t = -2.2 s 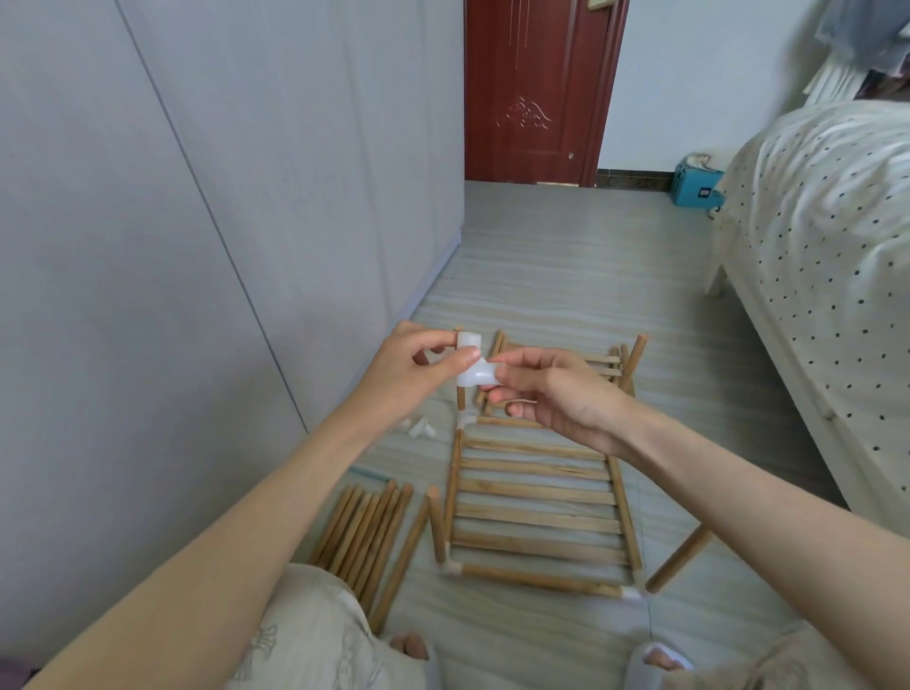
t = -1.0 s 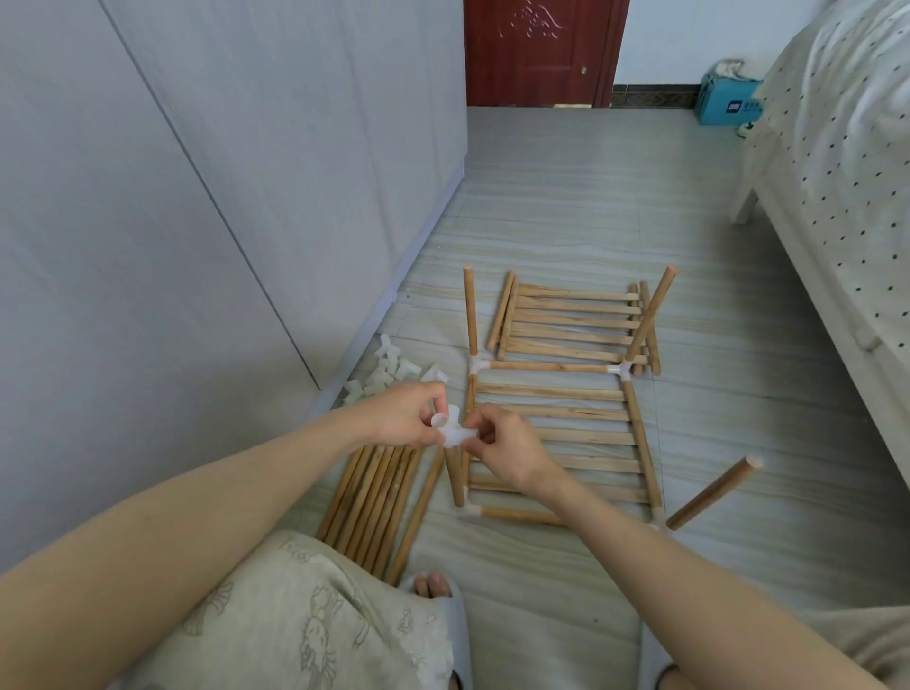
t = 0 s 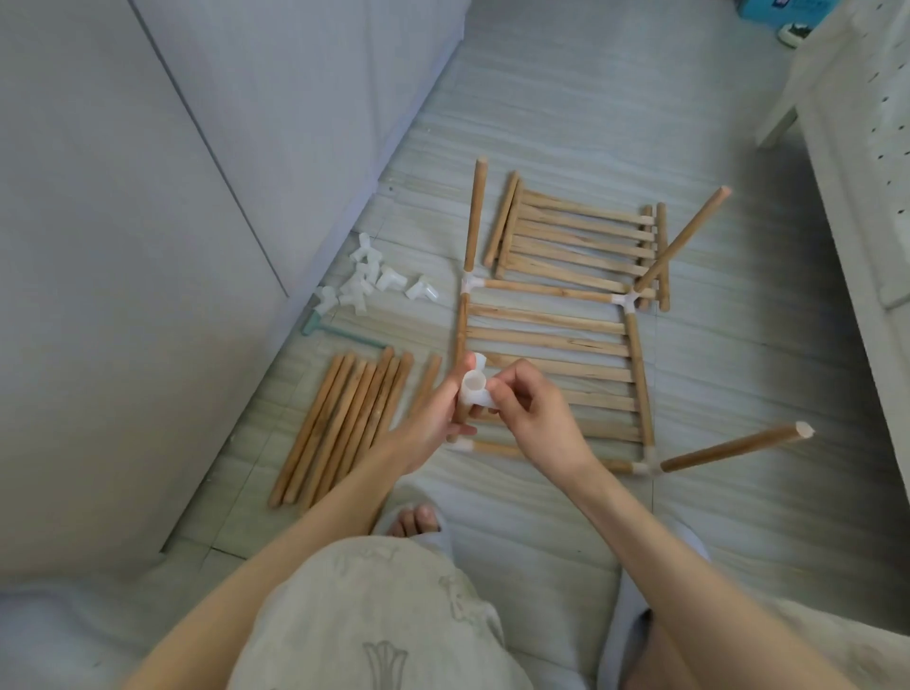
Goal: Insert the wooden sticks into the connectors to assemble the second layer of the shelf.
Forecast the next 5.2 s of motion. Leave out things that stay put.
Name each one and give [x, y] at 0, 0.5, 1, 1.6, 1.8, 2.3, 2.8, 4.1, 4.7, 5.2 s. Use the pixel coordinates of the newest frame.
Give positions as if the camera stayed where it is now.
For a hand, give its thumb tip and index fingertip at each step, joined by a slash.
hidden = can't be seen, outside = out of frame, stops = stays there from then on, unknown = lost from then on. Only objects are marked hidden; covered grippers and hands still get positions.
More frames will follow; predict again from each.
slatted wooden panel: [586, 242] [586, 242] [586, 242] [586, 242] [586, 242] [586, 242] [586, 242] [586, 242] [585, 239] [595, 198]
left hand: [478, 347]/[502, 387] [475, 347]/[506, 398] [476, 351]/[493, 407] [485, 354]/[505, 399] [482, 358]/[496, 385] [483, 358]/[498, 404] [482, 353]/[501, 408] [495, 385]/[504, 335] [497, 390]/[504, 341] [498, 389]/[502, 342]
right hand: [488, 380]/[491, 395] [492, 379]/[489, 400] [497, 383]/[496, 397] [494, 371]/[498, 421] [496, 381]/[500, 422] [495, 379]/[497, 422] [499, 374]/[505, 422] [544, 283]/[555, 276] [553, 269]/[562, 264] [556, 183]/[569, 191]

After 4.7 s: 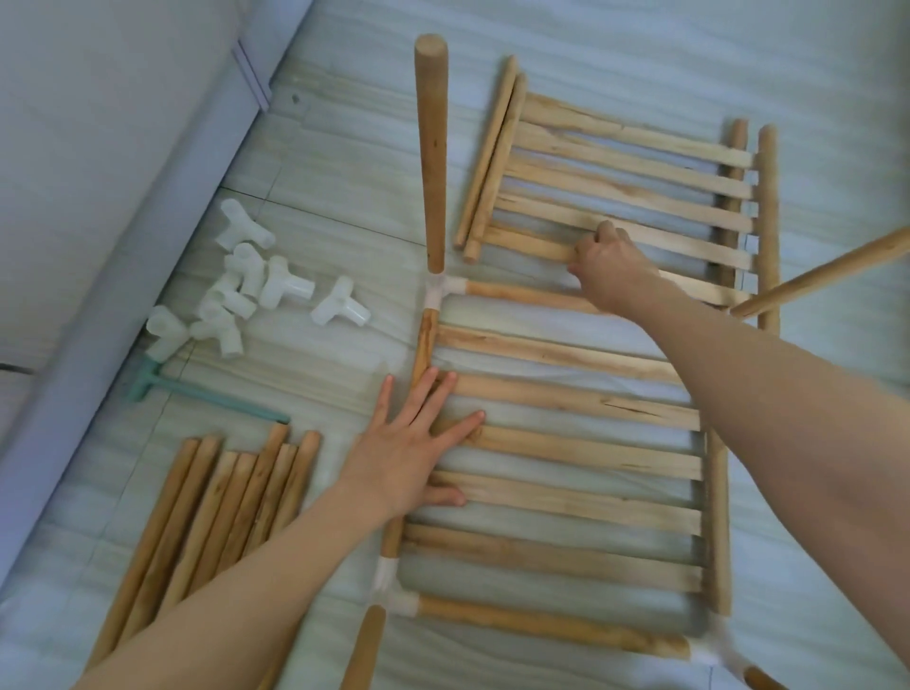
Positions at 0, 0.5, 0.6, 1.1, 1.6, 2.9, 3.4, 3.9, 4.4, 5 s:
slatted wooden panel: [633, 203] [665, 127] [661, 112] [611, 115] outside hidden outside outside outside outside
left hand: [466, 493]/[481, 403] [469, 486]/[479, 398] [470, 485]/[479, 398] [465, 479]/[479, 395] [412, 300]/[424, 267] unknown
right hand: [572, 259]/[588, 247] [591, 97]/[614, 113] [601, 75]/[622, 93] [526, 107]/[552, 114] outside outside/[647, 359] [551, 612]/[542, 363] [553, 637]/[541, 407] [535, 668]/[550, 435] outside/[520, 438]

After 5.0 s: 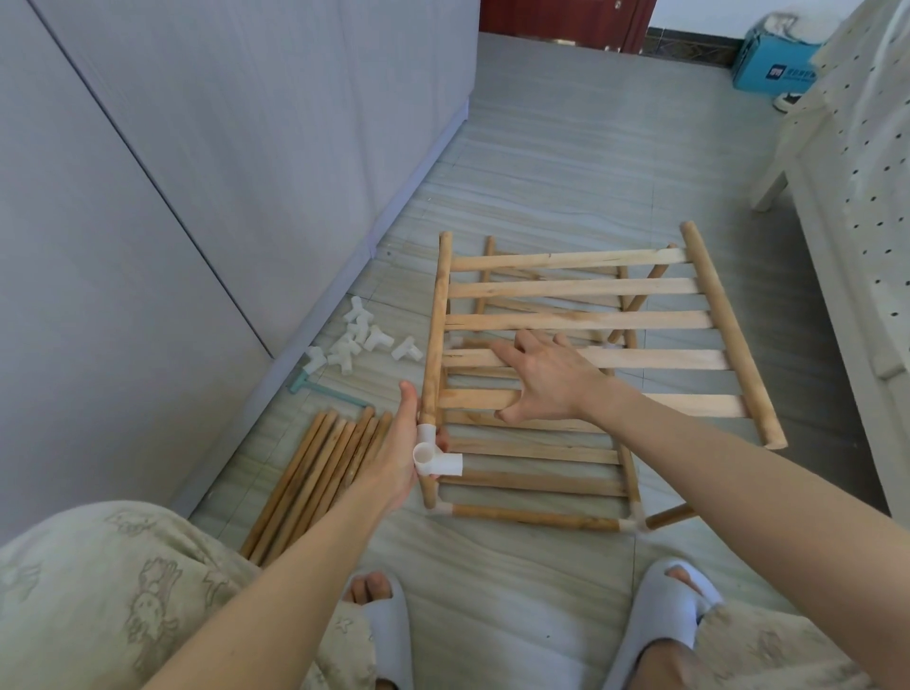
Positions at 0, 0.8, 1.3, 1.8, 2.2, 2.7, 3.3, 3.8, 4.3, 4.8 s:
white plastic connector: [432, 455] [431, 458] [439, 458] [447, 471] [447, 463] [452, 443] [453, 446] [474, 448] [669, 492] [742, 489]
slatted wooden panel: [586, 333] [576, 353] [528, 371] [505, 383] [505, 381] [511, 371] [508, 372] [515, 372] [584, 399] [599, 423]
wooden shelf frame with upright posts: [535, 435] [535, 435] [535, 435] [535, 435] [535, 435] [535, 435] [533, 424] [534, 421] [562, 421] [565, 430]
left hand: [407, 377]/[445, 406] [403, 381]/[419, 375] [408, 381]/[421, 378] [409, 398]/[420, 394] [413, 392]/[428, 388] [415, 381]/[427, 378] [425, 386]/[432, 390] [440, 387]/[448, 389] [589, 480]/[613, 451] [516, 345]/[519, 352]
right hand: [490, 409]/[487, 336] [482, 431]/[483, 359] [476, 445]/[476, 415] [473, 496]/[456, 418] [444, 500]/[432, 413] [445, 476]/[442, 410] [450, 478]/[433, 414] [479, 480]/[454, 414] [700, 458]/[644, 457] [509, 377]/[501, 365]

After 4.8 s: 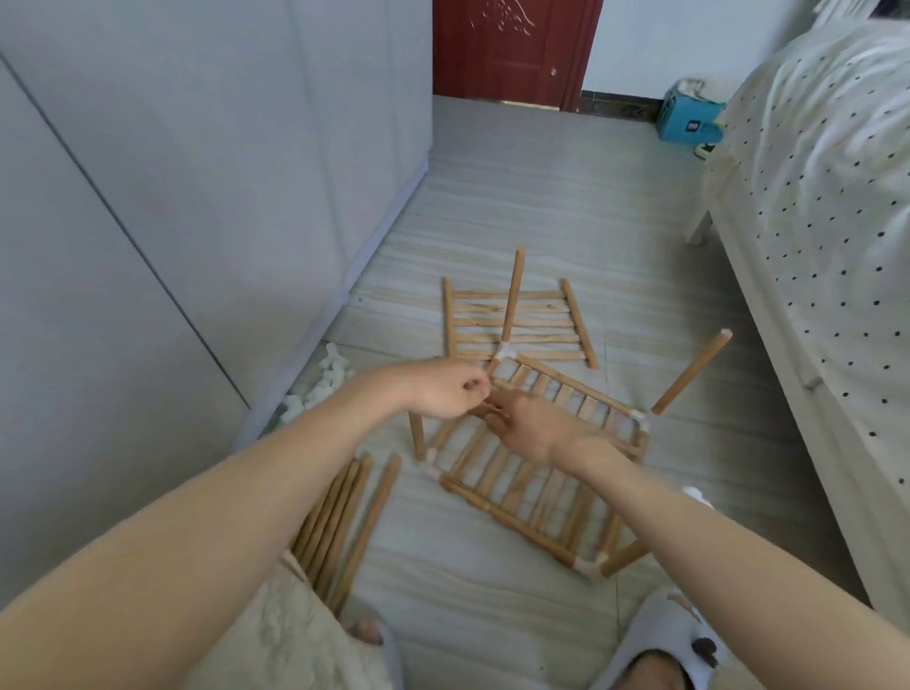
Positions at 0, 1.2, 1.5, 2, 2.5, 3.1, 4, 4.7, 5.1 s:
white plastic connector: [695, 497] [670, 491] [664, 490] [731, 502] [741, 499] [746, 502] [733, 496] [741, 487] [749, 487]
white plastic connector: hidden hidden [335, 399] [373, 442] [421, 432] [462, 424] [425, 439] [417, 450] [443, 452]
slatted wooden panel: [569, 448] [500, 400] [533, 426] [564, 451] [578, 452] [582, 456] [561, 445] stops
wooden shelf frame with upright posts: [540, 458] [486, 393] [518, 429] [540, 452] stops
left hand: [488, 382]/[491, 388] [330, 400]/[328, 393] [324, 379]/[332, 369] [386, 414]/[387, 405] [430, 395]/[443, 382] [474, 412]/[483, 370] [406, 431]/[432, 425] [412, 431]/[428, 434] [437, 432]/[450, 435]
right hand: [484, 412]/[476, 401] [394, 388]/[399, 395] [415, 400]/[418, 374] [451, 452]/[457, 441] [464, 436]/[453, 433] [465, 429]/[454, 419] [463, 460]/[461, 432] [485, 450]/[479, 439] [495, 455]/[488, 443]

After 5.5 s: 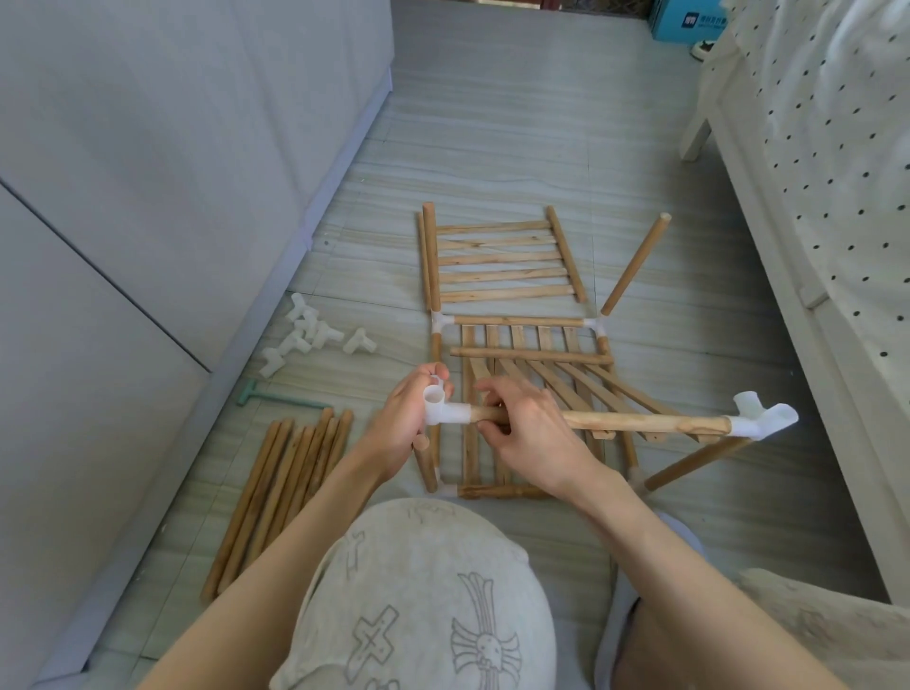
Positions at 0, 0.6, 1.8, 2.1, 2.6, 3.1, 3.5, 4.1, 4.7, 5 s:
white plastic connector: [761, 418] [759, 414] [743, 415] [743, 413] [728, 400] [741, 406] [733, 400] [715, 386] [719, 396] [716, 401]
white plastic connector: [442, 405] [444, 406] [433, 419] [438, 424] [438, 427] [437, 424] [437, 428] [436, 421] stops
slatted wooden panel: [557, 387] [555, 389] [537, 397] [537, 393] [537, 389] [538, 388] [534, 384] [536, 376] [533, 383] [530, 380]
left hand: [434, 383]/[455, 384] [448, 431]/[442, 395] [398, 376]/[428, 396] [445, 384]/[454, 401] [450, 396]/[449, 421] [454, 384]/[447, 429] [452, 387]/[454, 428] [449, 384]/[453, 422] [416, 403]/[454, 448] [417, 388]/[452, 433]
right hand: [480, 416]/[470, 381] [464, 409]/[460, 391] [456, 428]/[452, 413] [449, 435]/[452, 415] [451, 437]/[465, 422] [454, 453]/[465, 415] [504, 433]/[516, 425] [498, 421]/[511, 428] [442, 435]/[451, 426] [438, 431]/[449, 423]

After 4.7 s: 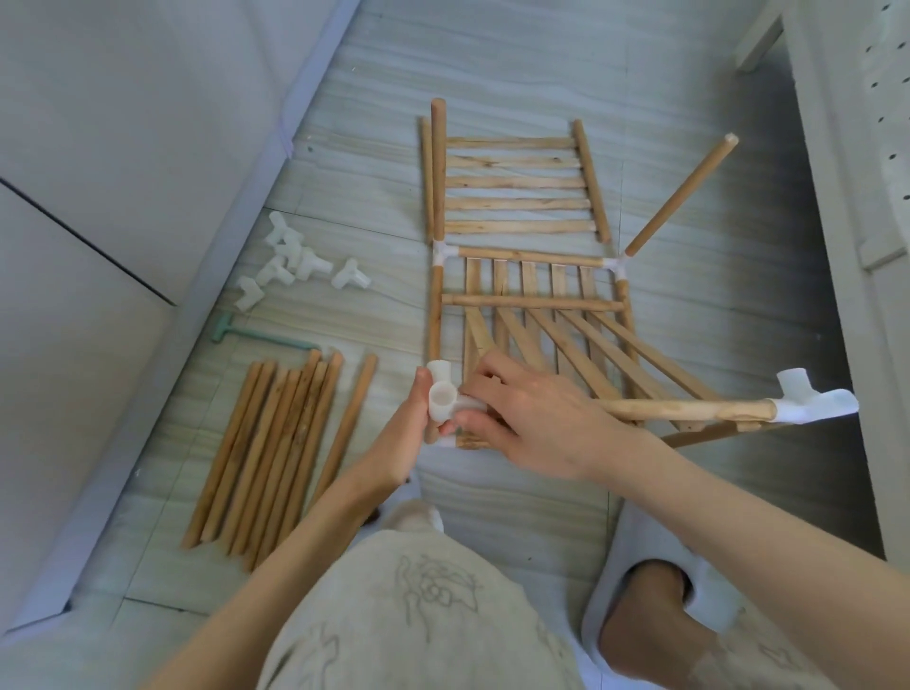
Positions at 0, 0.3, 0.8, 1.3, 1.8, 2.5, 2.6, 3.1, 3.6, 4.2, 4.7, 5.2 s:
white plastic connector: [812, 401] [799, 410] [789, 417] [809, 413] [775, 372] [757, 358] [748, 352] [857, 385] outside outside [842, 109] [833, 116]
white plastic connector: [445, 394] [442, 386] [444, 386] [445, 398] [452, 391] [454, 383] [450, 386] [473, 406] [668, 450] [752, 428] [798, 371] [827, 369]
slatted wooden panel: [566, 356] [562, 352] [565, 358] [564, 356] [572, 350] [573, 347] [570, 345] [587, 347] [652, 334] [665, 312] [663, 278] [676, 288]
wooden shelf frame with upright posts: [532, 344] [532, 344] [532, 344] [532, 344] [532, 344] [532, 344] [532, 344] [536, 340] [564, 345] [581, 331] [595, 310] [590, 317]
left hand: [421, 368]/[463, 421] [424, 352]/[460, 401] [446, 352]/[469, 381] [466, 350]/[468, 392] [470, 333]/[480, 348] [502, 345]/[509, 372] [469, 321]/[500, 377] [483, 347]/[509, 382] [581, 414]/[608, 409] [426, 266]/[456, 245] [481, 310]/[494, 309] [410, 332]/[430, 284]
right hand: [454, 413]/[463, 398] [448, 406]/[460, 392] [448, 404]/[463, 389] [508, 413]/[531, 406] [513, 406]/[538, 418] [511, 409]/[535, 423] [514, 403]/[533, 421] [534, 417]/[537, 412] [718, 415]/[701, 361] [784, 356]/[803, 332] [804, 304]/[831, 246] [542, 353]/[540, 333]

